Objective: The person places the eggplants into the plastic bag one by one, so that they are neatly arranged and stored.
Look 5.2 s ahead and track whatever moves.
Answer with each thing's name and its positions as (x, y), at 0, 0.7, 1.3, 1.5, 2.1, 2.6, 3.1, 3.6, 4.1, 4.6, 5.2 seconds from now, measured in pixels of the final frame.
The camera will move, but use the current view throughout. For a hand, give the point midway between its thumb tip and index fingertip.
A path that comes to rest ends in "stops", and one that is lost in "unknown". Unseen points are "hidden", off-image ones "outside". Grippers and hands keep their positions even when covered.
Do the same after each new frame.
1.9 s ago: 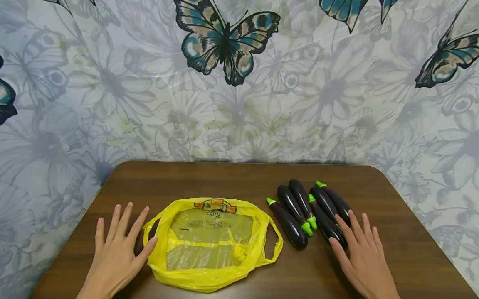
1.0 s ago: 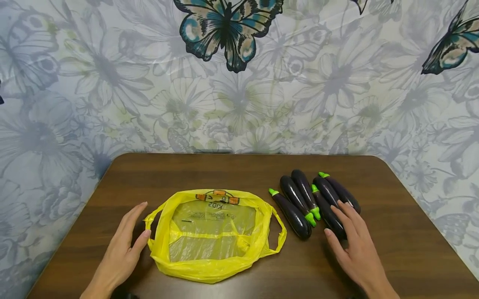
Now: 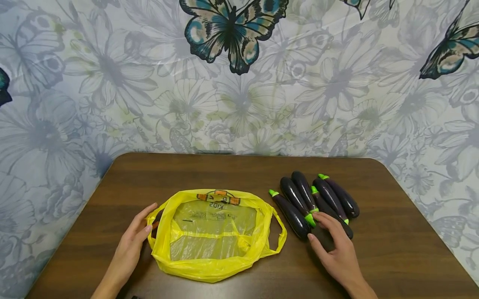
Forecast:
dark purple eggplant with green stem: (292, 216) (291, 214) (288, 214) (287, 214) (286, 213) (286, 213) (287, 214) (288, 212) (285, 212) (273, 216) (259, 224)
right hand: (313, 229) (300, 226) (293, 232) (292, 232) (294, 229) (296, 229) (297, 228) (298, 228) (295, 230) (282, 235) (268, 243)

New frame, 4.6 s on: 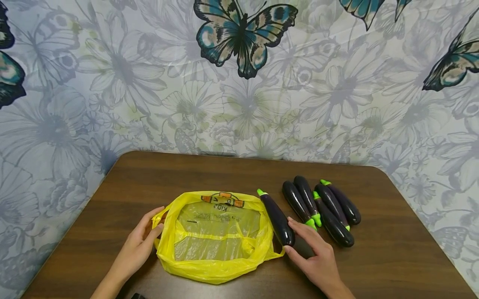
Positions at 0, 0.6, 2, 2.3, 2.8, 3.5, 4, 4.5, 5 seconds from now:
dark purple eggplant with green stem: (278, 218) (263, 226) (235, 232) (231, 234) (225, 236) (214, 238) (202, 243) (197, 243) (194, 240)
right hand: (287, 237) (272, 244) (246, 252) (241, 255) (234, 258) (222, 262) (210, 269) (202, 267) (194, 262)

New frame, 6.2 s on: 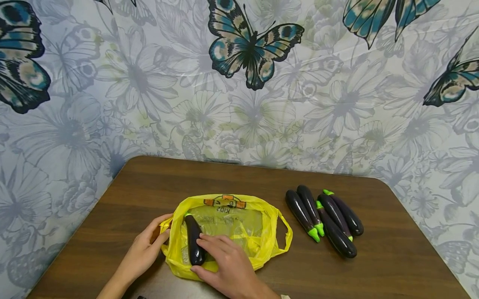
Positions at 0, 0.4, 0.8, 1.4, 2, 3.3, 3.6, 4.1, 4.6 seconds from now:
right hand: (190, 257) (191, 257) (192, 258) (194, 256) (192, 256) (192, 258) (198, 257) (206, 258) (217, 252)

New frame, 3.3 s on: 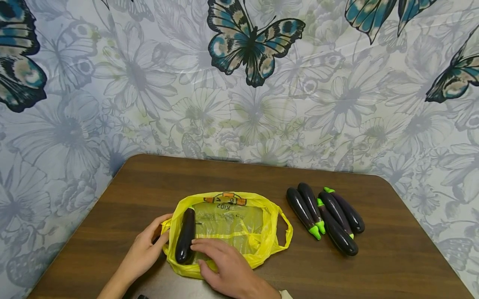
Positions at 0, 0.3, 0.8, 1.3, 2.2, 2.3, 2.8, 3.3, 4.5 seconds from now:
right hand: (192, 257) (198, 256) (207, 257) (218, 251) (232, 247) (234, 246) (241, 241) (248, 238) (258, 230)

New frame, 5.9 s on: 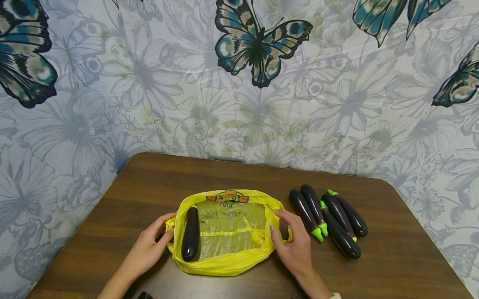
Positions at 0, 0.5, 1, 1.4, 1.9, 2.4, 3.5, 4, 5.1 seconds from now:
right hand: (274, 222) (281, 216) (285, 213) (293, 211) (299, 210) (301, 209) stops

